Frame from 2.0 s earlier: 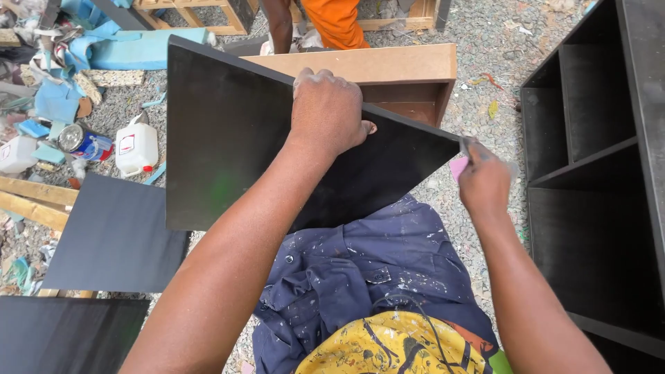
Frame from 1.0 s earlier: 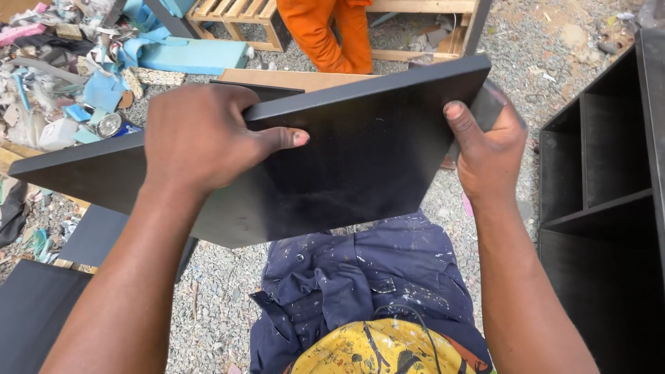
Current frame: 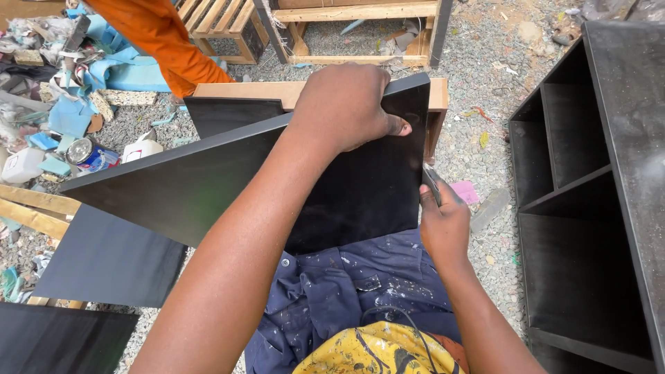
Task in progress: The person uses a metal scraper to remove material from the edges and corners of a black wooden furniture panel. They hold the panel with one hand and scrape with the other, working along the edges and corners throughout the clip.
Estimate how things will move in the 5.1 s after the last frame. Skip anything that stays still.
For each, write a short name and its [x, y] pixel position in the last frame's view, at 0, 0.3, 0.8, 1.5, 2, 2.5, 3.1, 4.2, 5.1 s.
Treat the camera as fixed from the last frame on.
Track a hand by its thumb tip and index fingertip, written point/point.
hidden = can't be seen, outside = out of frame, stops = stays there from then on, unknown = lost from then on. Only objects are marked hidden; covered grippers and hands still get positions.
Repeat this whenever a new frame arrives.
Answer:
flat metal scraper: [431, 182] [437, 101] [427, 158] [431, 147] [425, 151] [406, 92] [408, 153] [349, 162] [395, 124]
left hand: [409, 133]/[365, 110] [406, 131]/[371, 114] [409, 133]/[372, 111] [399, 127]/[384, 86] [397, 138]/[384, 100] [392, 136]/[376, 98] [383, 131]/[364, 99] [375, 122]/[352, 87] [375, 120]/[354, 89]
right hand: [426, 187]/[425, 174] [438, 120]/[443, 101] [420, 162]/[422, 146] [423, 148]/[424, 151] [424, 153]/[420, 163] [410, 94]/[403, 106] [413, 161]/[410, 168] [383, 192]/[381, 158] [395, 128]/[399, 136]

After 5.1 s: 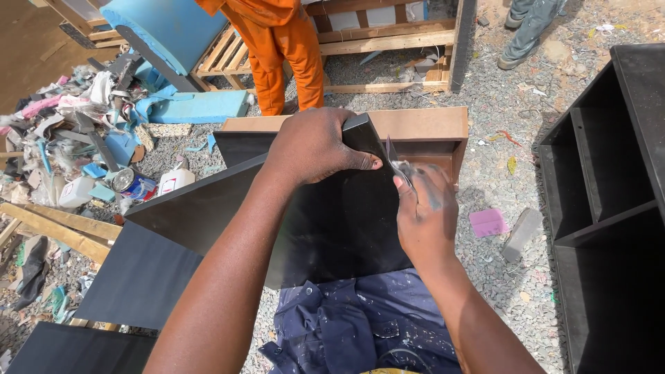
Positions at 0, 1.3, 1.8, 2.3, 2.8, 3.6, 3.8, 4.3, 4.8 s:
flat metal scraper: [399, 168] [383, 132] [395, 159] [377, 123] [395, 163] [376, 127] [400, 169] [360, 214] [352, 220]
left hand: [377, 166]/[357, 135] [377, 169]/[360, 142] [375, 165]/[355, 137] [373, 165]/[354, 136] [374, 167]/[355, 137] [379, 169]/[343, 155] [383, 170]/[325, 149] [379, 176]/[329, 157] [376, 166]/[349, 152]
right hand: [398, 173]/[404, 179] [383, 143]/[388, 141] [387, 158]/[396, 164] [375, 119]/[382, 140] [383, 158]/[397, 163] [372, 131]/[376, 134] [397, 176]/[397, 177] [367, 211]/[382, 229] [347, 207]/[373, 219]

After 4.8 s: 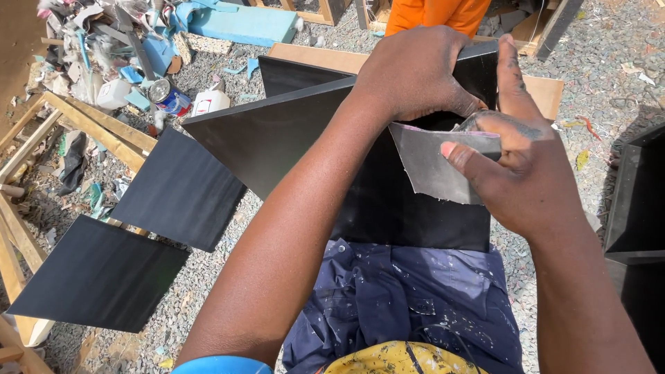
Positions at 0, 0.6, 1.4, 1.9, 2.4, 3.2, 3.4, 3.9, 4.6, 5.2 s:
black wooden panel: [364, 156] [373, 162] [373, 159] [377, 153] [378, 154] [391, 154] [384, 157] [393, 149] [406, 146] [388, 159]
flat metal scraper: [445, 161] [520, 70] [516, 96] [508, 109] [507, 59] [415, 145] [441, 203] [574, 210] [490, 194] [492, 200]
left hand: [482, 106]/[451, 82] [491, 121]/[457, 85] [490, 126]/[440, 95] [494, 116]/[468, 74] [492, 117]/[470, 73] [516, 20]/[463, 64] [497, 40]/[445, 72] [495, 51]/[504, 38] [507, 55]/[512, 52] [510, 69]/outside
right hand: [446, 144]/[469, 165] [513, 79]/[506, 101] [514, 113]/[508, 101] [508, 112]/[505, 117] [517, 79]/[497, 81] [453, 178]/[454, 169] [466, 217]/[467, 215] [581, 216]/[578, 214] [486, 220]/[485, 209] [477, 211]/[493, 209]

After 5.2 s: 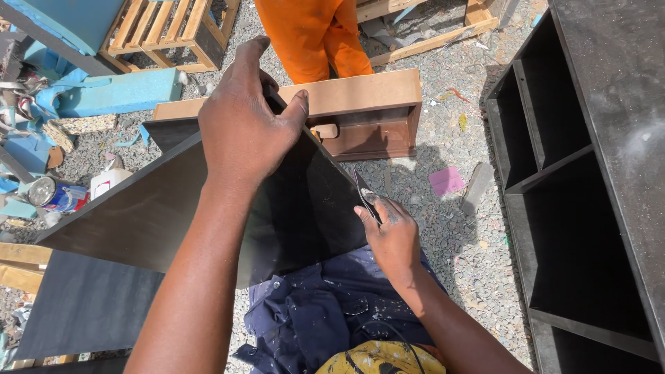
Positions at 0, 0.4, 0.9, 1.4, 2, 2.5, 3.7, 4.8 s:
black wooden panel: [231, 208] [200, 227] [262, 200] [264, 201] [264, 183] [259, 181] [260, 175] [272, 173]
flat metal scraper: [367, 197] [360, 200] [421, 193] [416, 195] [420, 186] [422, 196] [434, 206] [443, 201]
left hand: [300, 100]/[268, 45] [285, 137]/[216, 153] [381, 95]/[324, 84] [371, 93]/[351, 80] [396, 130]/[384, 139] [400, 124]/[385, 134] [405, 123]/[386, 132] [409, 130]/[390, 124]
right hand: [356, 212]/[373, 204] [354, 209]/[364, 234] [408, 194]/[411, 189] [405, 195]/[410, 186] [411, 182]/[410, 177] [422, 200]/[422, 195] [430, 211]/[428, 209] [442, 205]/[440, 201]

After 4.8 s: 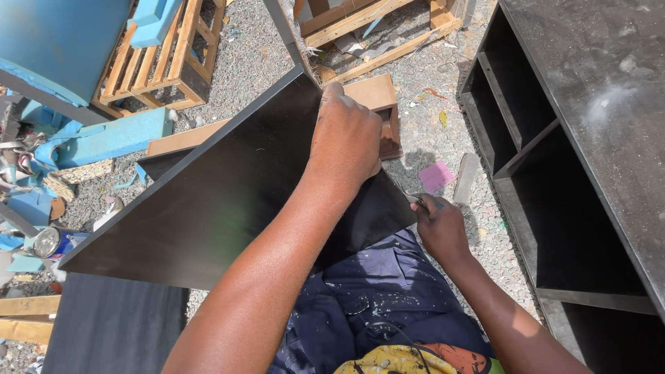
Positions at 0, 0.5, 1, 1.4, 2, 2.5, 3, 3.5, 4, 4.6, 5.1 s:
black wooden panel: [249, 197] [261, 197] [262, 192] [258, 193] [249, 196] [243, 201] [234, 190] [234, 180] [231, 180] [233, 174] [237, 183]
flat metal scraper: [418, 202] [423, 207] [422, 210] [422, 209] [435, 235] [377, 242] [419, 220] [406, 204] [405, 197] [399, 192] [418, 212]
left hand: [369, 142]/[350, 139] [363, 144]/[360, 155] [368, 145]/[354, 142] [367, 140]/[355, 143] [352, 136]/[351, 157] [357, 136]/[344, 151] [354, 147]/[350, 146] [349, 153]/[345, 151] [359, 153]/[345, 153] [357, 154]/[345, 157] [355, 155]/[342, 159]
right hand: [416, 205]/[415, 202] [422, 211]/[428, 205] [426, 214]/[426, 209] [426, 217]/[422, 212] [447, 238]/[448, 246] [383, 233]/[387, 231] [426, 211]/[426, 211] [404, 206]/[405, 202] [401, 192]/[401, 201] [402, 197]/[406, 197] [420, 209]/[417, 208]

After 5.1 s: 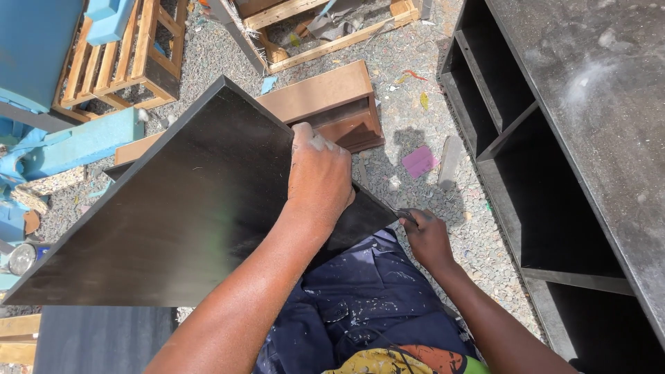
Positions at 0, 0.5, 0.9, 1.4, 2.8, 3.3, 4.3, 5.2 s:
flat metal scraper: [404, 215] [379, 204] [369, 201] [369, 198] [398, 215] [382, 203] [379, 204] [417, 246]
right hand: [405, 213]/[403, 211] [387, 207]/[389, 203] [387, 219]/[389, 216] [378, 209]/[377, 211] [401, 223]/[404, 217] [395, 212]/[396, 207] [376, 205]/[375, 198] [421, 247]/[418, 246]

